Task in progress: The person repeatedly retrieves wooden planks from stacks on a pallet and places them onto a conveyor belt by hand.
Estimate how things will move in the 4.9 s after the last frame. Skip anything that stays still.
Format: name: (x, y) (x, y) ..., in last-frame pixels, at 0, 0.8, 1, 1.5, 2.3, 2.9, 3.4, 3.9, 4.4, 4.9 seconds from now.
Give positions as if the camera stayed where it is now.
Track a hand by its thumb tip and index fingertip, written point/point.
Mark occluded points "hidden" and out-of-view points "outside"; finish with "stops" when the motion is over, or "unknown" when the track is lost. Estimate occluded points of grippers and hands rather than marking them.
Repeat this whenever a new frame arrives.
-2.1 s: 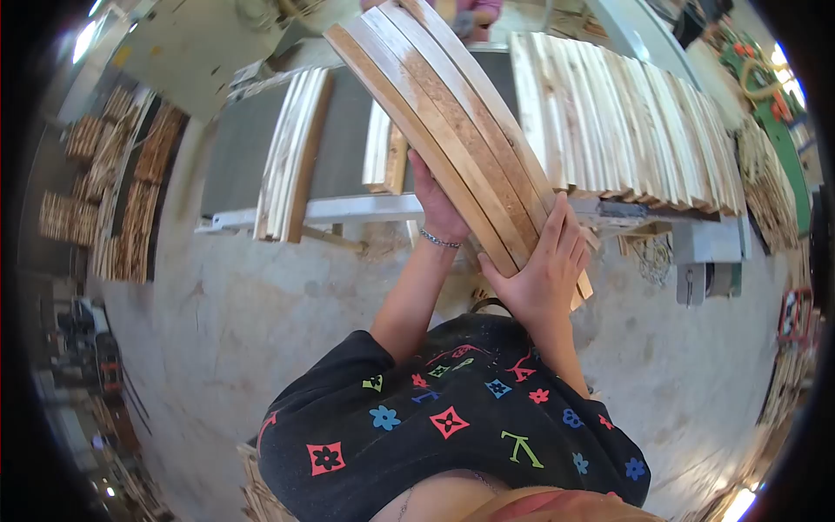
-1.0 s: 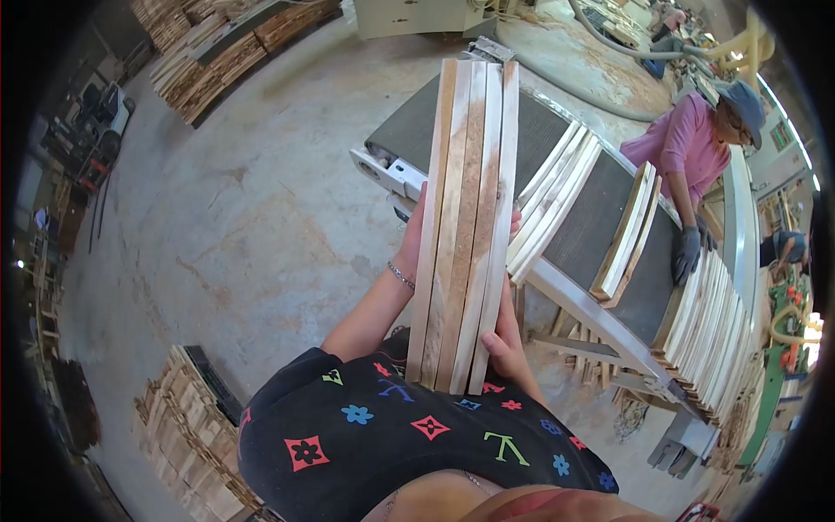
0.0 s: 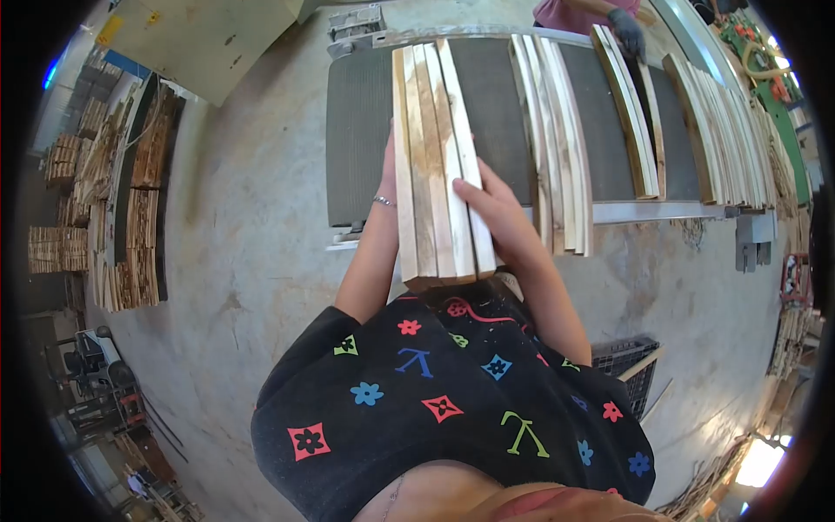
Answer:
bundle of pale planks with brown patches: (437, 157) (445, 162) (446, 162) (440, 165) (441, 162) (443, 164) (444, 161) (450, 167) (460, 178) (470, 184)
left hand: (409, 116)/(449, 111) (426, 149)/(406, 169) (434, 164)/(411, 168) (441, 175)/(421, 164) (460, 181)/(416, 139) (456, 177)/(417, 141) (447, 174)/(409, 142) (424, 222)/(414, 187) (439, 291)/(429, 263) (510, 367)/(513, 351)
right hand: (460, 180)/(454, 159) (458, 177)/(464, 172) (459, 176)/(467, 173) (462, 178)/(470, 170) (475, 173)/(477, 165) (466, 178)/(471, 166) (465, 178)/(473, 168) (486, 257)/(489, 243) (495, 304)/(499, 281) (522, 385)/(523, 374)

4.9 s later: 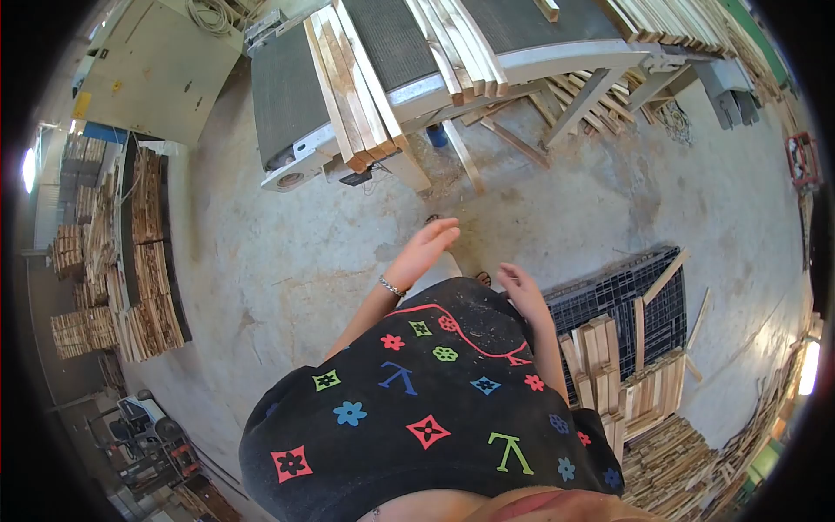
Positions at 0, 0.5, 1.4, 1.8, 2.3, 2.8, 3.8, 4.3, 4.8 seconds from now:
bundle of pale planks with brown patches: (355, 85) (355, 85) (355, 85) (355, 85) (355, 85) (360, 56) (350, 56) (349, 49) (360, 49)
single pale wooden plank: hidden hidden hidden hidden hidden (382, 42) (412, 24) (393, 40) (390, 47)
left hand: (453, 230)/(458, 220) (555, 443)/(593, 429) (479, 508)/outside (350, 450)/(420, 481) (212, 190)/(166, 138) (192, 96)/(216, 44) (390, 85)/(356, 53) (379, 83)/(340, 57) (382, 80)/(340, 67)
right hand: (500, 274)/(501, 266) (537, 277)/(535, 268) (524, 267)/(522, 258) (508, 249)/(508, 239) (399, 96)/(398, 85) (387, 53)/(392, 54) (500, 20)/(485, 6) (390, 19)/(378, 20) (382, 36)/(385, 29)

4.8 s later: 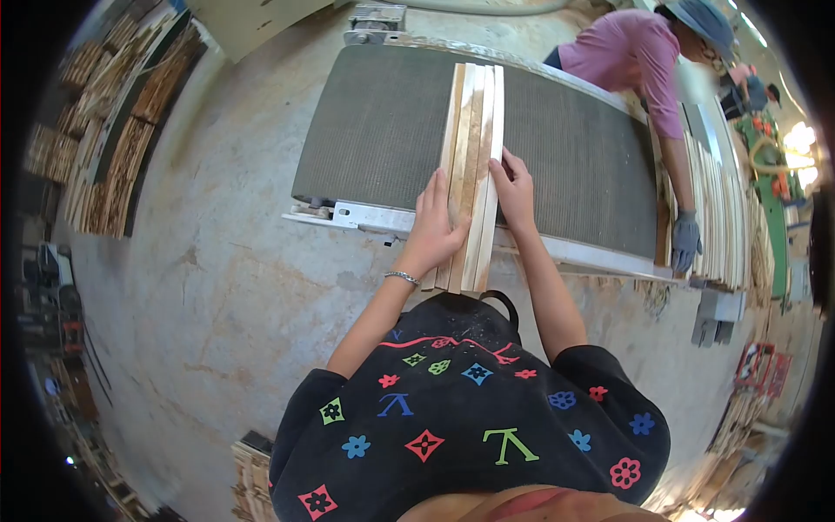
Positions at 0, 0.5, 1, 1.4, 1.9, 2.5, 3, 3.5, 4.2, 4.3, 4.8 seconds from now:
bundle of pale planks with brown patches: (470, 172) (472, 173) (476, 154) (485, 156) (489, 165) (518, 181) stops
bundle of tan wooden planks: hidden hidden hidden hidden hidden hidden outside (455, 491) (447, 497) (444, 503) outside
left hand: (466, 219)/(436, 170) (451, 211)/(434, 172) (480, 260)/(497, 237) (462, 233)/(429, 172) (486, 231)/(459, 169) (607, 508)/(609, 512) (496, 496)/(494, 486) (472, 470)/(465, 463) (461, 476)/(461, 467) (467, 479)/(463, 470) outside
right hand: (494, 161)/(500, 149) (484, 149)/(513, 135) (451, 167)/(442, 98) (488, 196)/(438, 204) (559, 331)/(594, 307) (396, 508)/(385, 510) (409, 455)/(407, 450) (434, 499)/(430, 491) (447, 503)/(445, 495) (440, 509)/(439, 500) outside

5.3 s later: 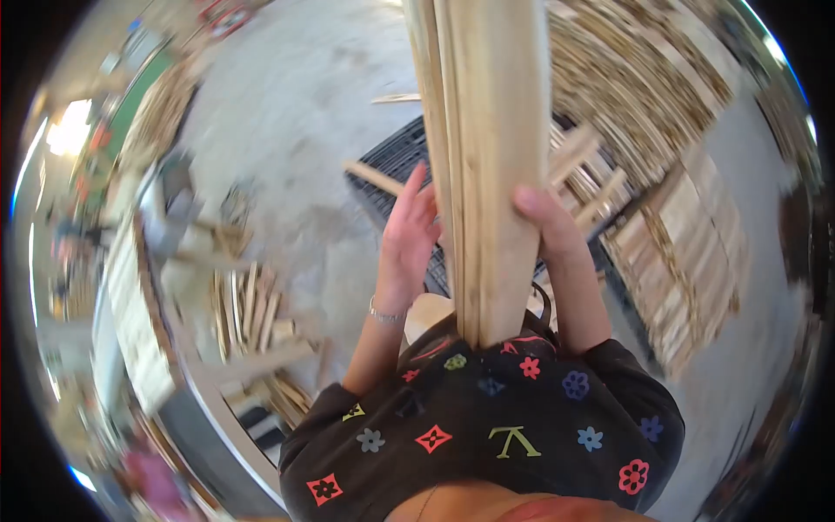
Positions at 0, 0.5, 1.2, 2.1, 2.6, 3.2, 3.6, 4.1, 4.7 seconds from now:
bundle of tan wooden planks: (485, 157) (314, 424) outside (223, 477) (225, 474) (211, 475) stops
left hand: (406, 217)/(438, 174) (348, 448)/(352, 376) outside (309, 505)/(302, 483) outside/(341, 517) (314, 445)/(326, 424) (355, 309)/(375, 307) (433, 282)/(427, 296) (486, 291)/(477, 297)
right hand: (530, 197)/(485, 149) (385, 491)/(364, 448) outside (228, 492)/(200, 473) (233, 490)/(202, 471) (366, 391)/(372, 379) (430, 324)/(438, 314) (513, 323)/(508, 326) (511, 249)/(505, 254)

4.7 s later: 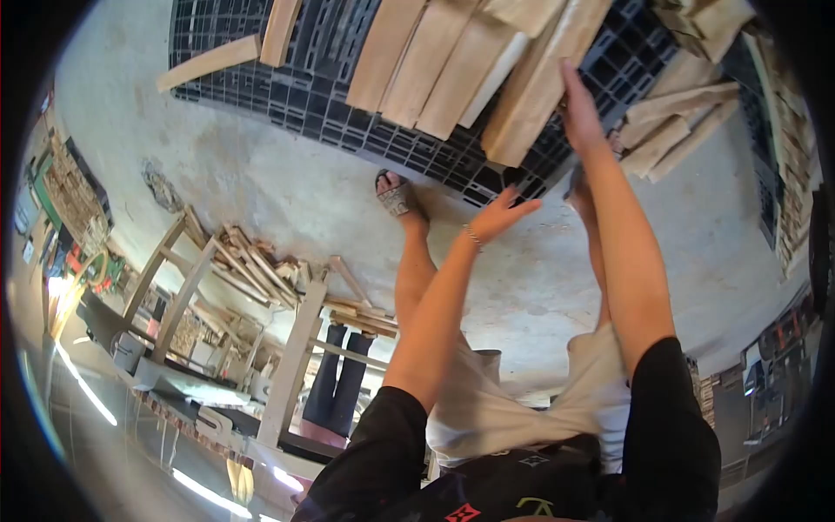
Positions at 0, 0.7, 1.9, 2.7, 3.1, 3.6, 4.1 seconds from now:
bundle of brown and white planks: (541, 78) (534, 71) (584, 97) hidden outside (235, 506) (267, 500)
left hand: (526, 190)/(508, 178) (495, 129)/(476, 128) (571, 213)/(522, 185) unknown
right hand: (569, 62)/(549, 63) (563, 44)/(547, 41) (608, 92)/(585, 88) unknown

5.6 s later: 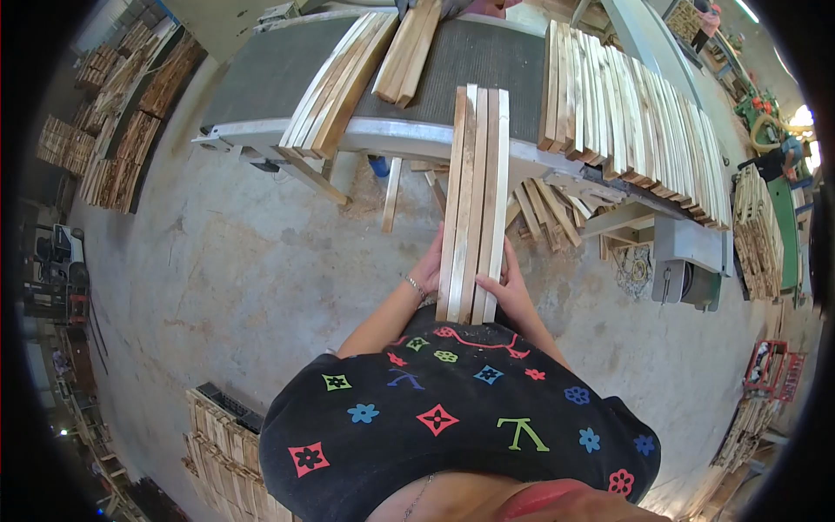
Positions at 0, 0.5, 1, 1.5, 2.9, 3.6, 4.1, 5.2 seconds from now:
bundle of brown and white planks: (476, 202) (480, 144) (483, 146) (488, 113) (496, 120) (471, 185) (373, 101) (289, 78)
left hand: (443, 219)/(477, 227) (445, 153)/(476, 161) (446, 175)/(478, 183) (444, 150)/(474, 159) (443, 185)/(476, 204) (413, 239)/(450, 246) (264, 152)/(291, 140) (279, 79)/(273, 52)
right hand: (479, 279)/(499, 237) (491, 196)/(501, 173) (491, 215)/(502, 189) (509, 180)/(506, 166) (701, 464)/(737, 435) (489, 177)/(448, 165) (340, 81)/(317, 77) (278, 69)/(298, 61)

